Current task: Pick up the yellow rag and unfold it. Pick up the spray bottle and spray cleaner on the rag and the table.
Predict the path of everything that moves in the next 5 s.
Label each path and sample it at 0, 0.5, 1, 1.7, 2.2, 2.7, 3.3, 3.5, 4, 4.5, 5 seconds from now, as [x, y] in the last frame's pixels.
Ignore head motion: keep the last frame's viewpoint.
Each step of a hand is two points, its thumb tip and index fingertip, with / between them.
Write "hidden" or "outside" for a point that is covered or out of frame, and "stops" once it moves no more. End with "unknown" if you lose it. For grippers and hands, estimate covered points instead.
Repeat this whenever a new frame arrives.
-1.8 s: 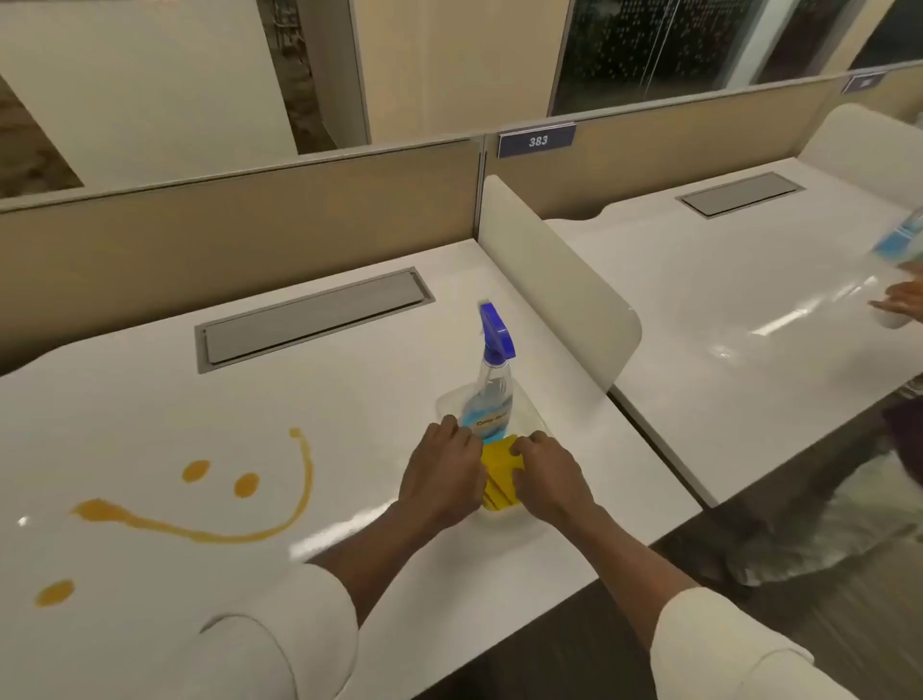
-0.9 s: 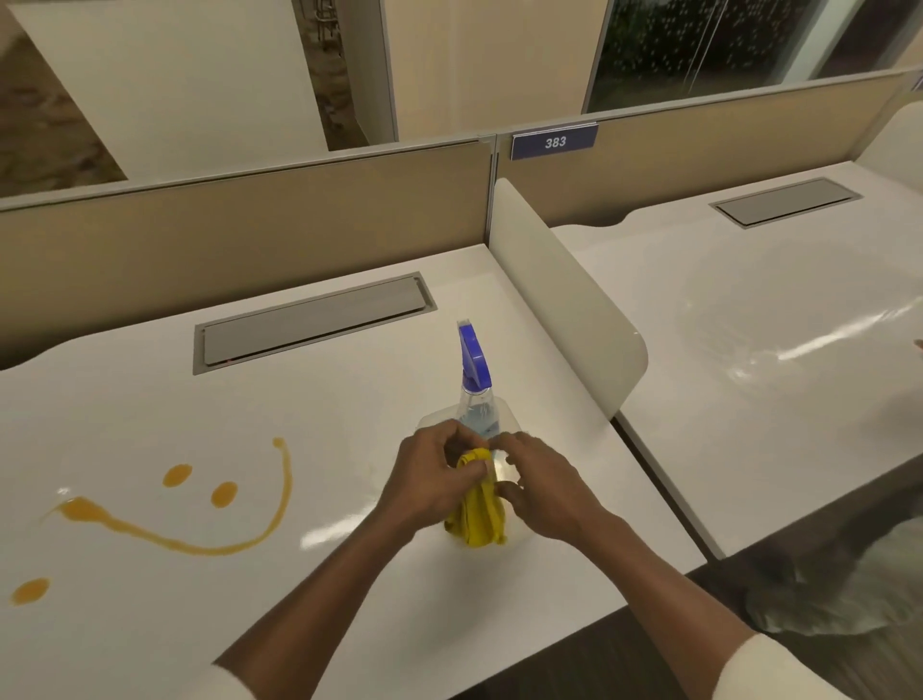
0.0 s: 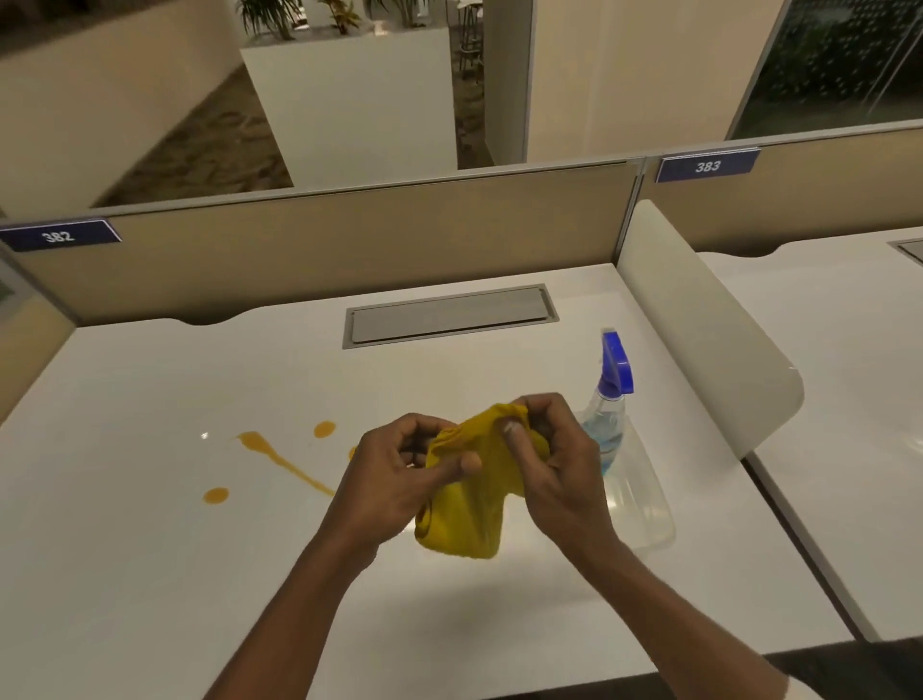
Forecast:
yellow rag: [473, 479] [409, 490] [419, 503] [383, 531] [328, 523] [312, 527] [332, 531] [327, 543] [306, 601] [286, 623] [274, 613]
spray bottle with blue nozzle: [607, 408] [607, 408] [607, 408] [594, 418] [556, 472] [490, 555] [507, 561] [506, 526] [491, 396] [491, 384] [487, 385]
left hand: [474, 450]/[457, 432] [333, 350]/[426, 332] [345, 402]/[386, 467] [266, 440]/[344, 499] [201, 442]/[286, 490] [191, 441]/[270, 489] [218, 440]/[290, 493] [216, 451]/[288, 502] [205, 499]/[268, 560] [200, 522]/[254, 583] [202, 509]/[246, 572]
right hand: [506, 421]/[511, 414] [426, 348]/[428, 349] [497, 412]/[512, 422] [569, 387]/[584, 368] [505, 445]/[493, 427] [408, 556]/[422, 528] [429, 553]/[433, 521] [457, 503]/[440, 478] [474, 359]/[465, 352] [466, 344]/[485, 342] [488, 358]/[516, 352]

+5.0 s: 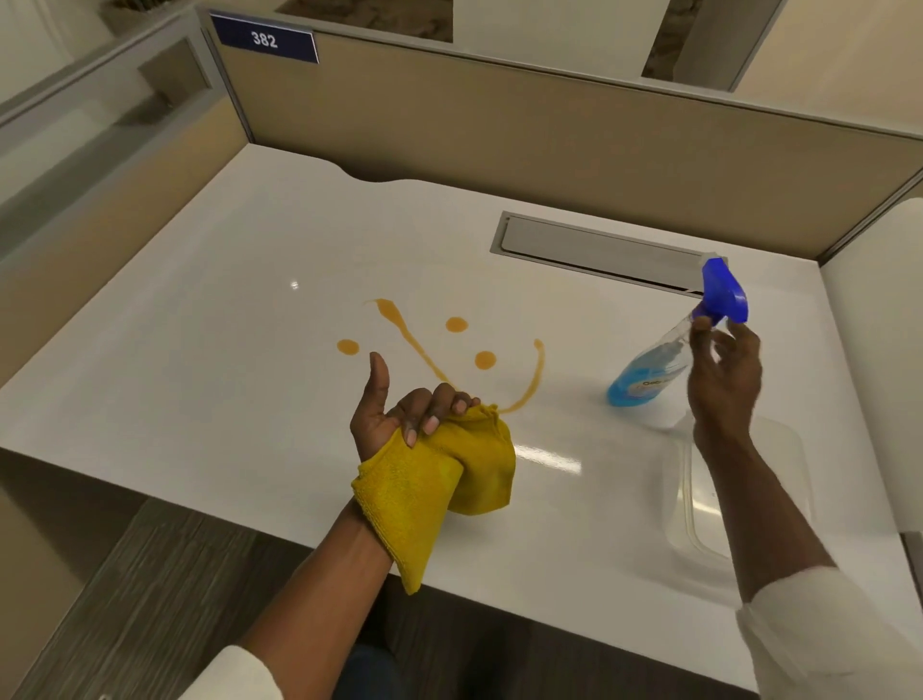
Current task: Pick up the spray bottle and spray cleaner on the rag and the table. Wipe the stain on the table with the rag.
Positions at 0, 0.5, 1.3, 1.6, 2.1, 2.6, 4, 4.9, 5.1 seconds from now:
yellow rag: [434, 481] [423, 474] [573, 399] [535, 411] [541, 358] [532, 341] [492, 378] [477, 388] [499, 370]
spray bottle with blue nozzle: [674, 346] [641, 344] stops
left hand: [390, 359]/[416, 433] [420, 350]/[418, 424] [315, 425]/[290, 409] [325, 436]/[274, 409] stops
right hand: [698, 319]/[719, 323] [471, 447]/[473, 426] [567, 392]/[573, 383] [507, 452]/[516, 413] [509, 383]/[519, 355] [507, 363]/[523, 333] [468, 415]/[475, 377] [460, 427]/[450, 388] [477, 405]/[476, 371]

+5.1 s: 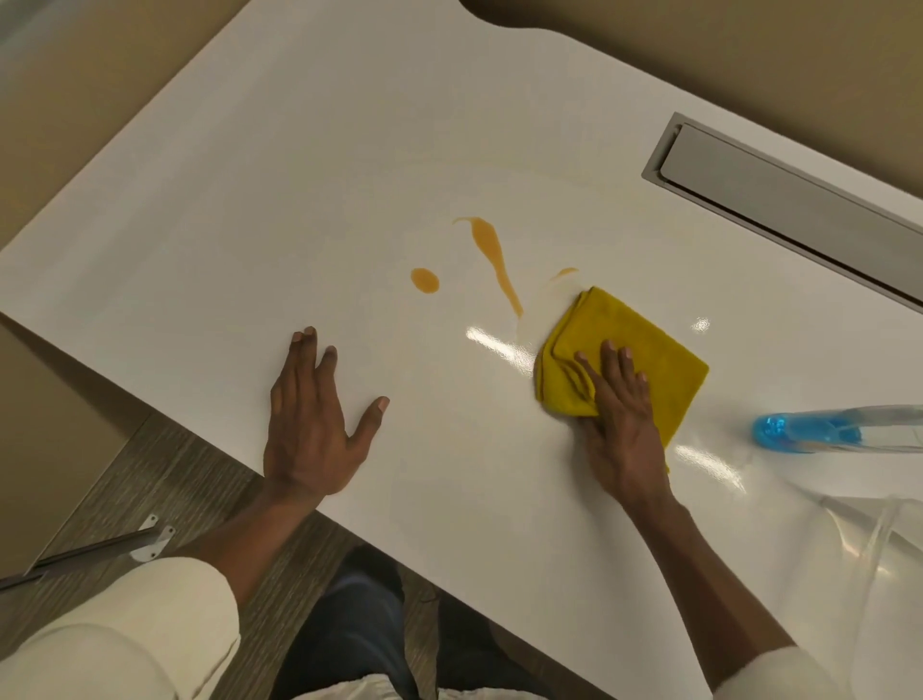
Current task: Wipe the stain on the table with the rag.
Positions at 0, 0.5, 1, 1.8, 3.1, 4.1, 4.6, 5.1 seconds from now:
yellow rag: [620, 367] [593, 396] [567, 341] [548, 325] [472, 236] [455, 338] [556, 234] [584, 186]
right hand: [577, 404]/[586, 356] [563, 441]/[557, 387] [534, 389]/[526, 337] [527, 373]/[511, 322] [450, 282]/[447, 236] [440, 391]/[411, 352] [517, 269]/[518, 238] [534, 197]/[555, 181]

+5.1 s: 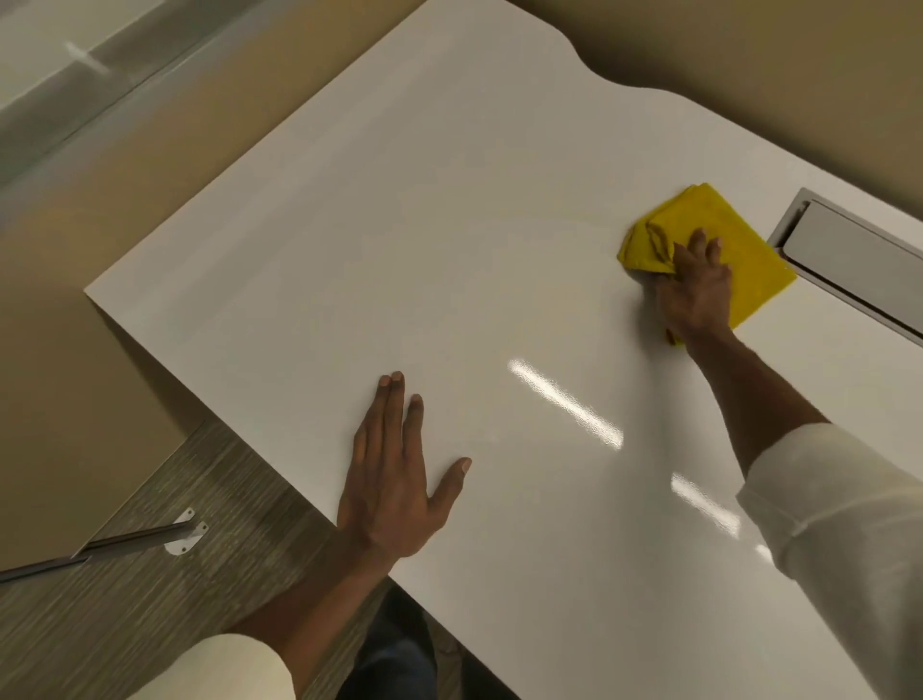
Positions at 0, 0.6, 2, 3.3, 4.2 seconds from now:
yellow rag: [705, 260] [415, 254] [505, 342] [551, 377] [651, 439]
left hand: [461, 455]/[409, 394] [463, 455]/[411, 396] [464, 458]/[414, 393] [451, 451]/[412, 398] [437, 450]/[411, 395]
right hand: [651, 266]/[667, 248] [387, 302]/[374, 265] [474, 391]/[456, 344] [504, 423]/[502, 369] [590, 458]/[600, 407]

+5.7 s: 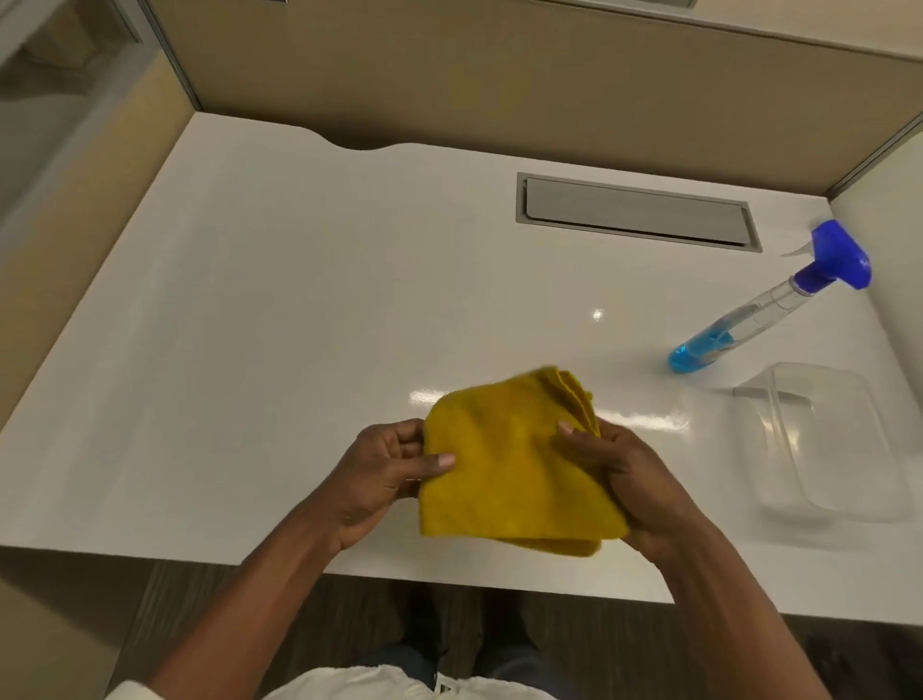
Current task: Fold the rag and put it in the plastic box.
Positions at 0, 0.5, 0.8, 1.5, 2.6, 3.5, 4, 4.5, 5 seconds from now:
yellow rag: [516, 465] [494, 445] [505, 453] [515, 472] [871, 496] [874, 471] [871, 478] [857, 469] [857, 469]
left hand: [448, 456]/[454, 433] [418, 451]/[424, 416] [413, 425]/[421, 408] [491, 441]/[490, 444] [778, 446]/[801, 444] [840, 481]/[827, 432] [841, 470]/[825, 426] [783, 453]/[771, 417] [788, 429]/[760, 412]
right hand: [570, 428]/[554, 413] [569, 458]/[560, 434] [588, 432]/[585, 408] [524, 471]/[530, 462] [895, 476]/[880, 445] [856, 457]/[850, 444] [847, 453]/[839, 452] [829, 409]/[851, 389] [844, 408]/[861, 395]

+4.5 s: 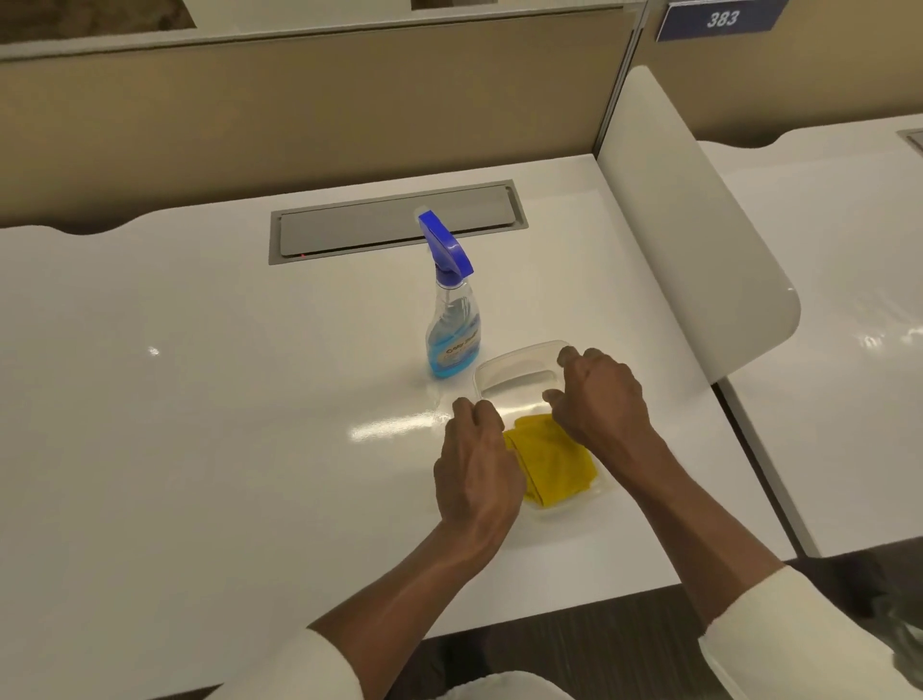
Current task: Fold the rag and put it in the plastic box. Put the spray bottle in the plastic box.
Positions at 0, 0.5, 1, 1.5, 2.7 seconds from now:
spray bottle with blue nozzle: [453, 306] [453, 306] [451, 301] [480, 262] [545, 347]
left hand: [508, 448]/[492, 413] [510, 421]/[486, 410] [516, 447]/[490, 445] stops
right hand: [547, 389]/[569, 361] [563, 383]/[584, 363] [441, 318]/[465, 266] [456, 274]/[486, 238] [524, 350]/[556, 320]

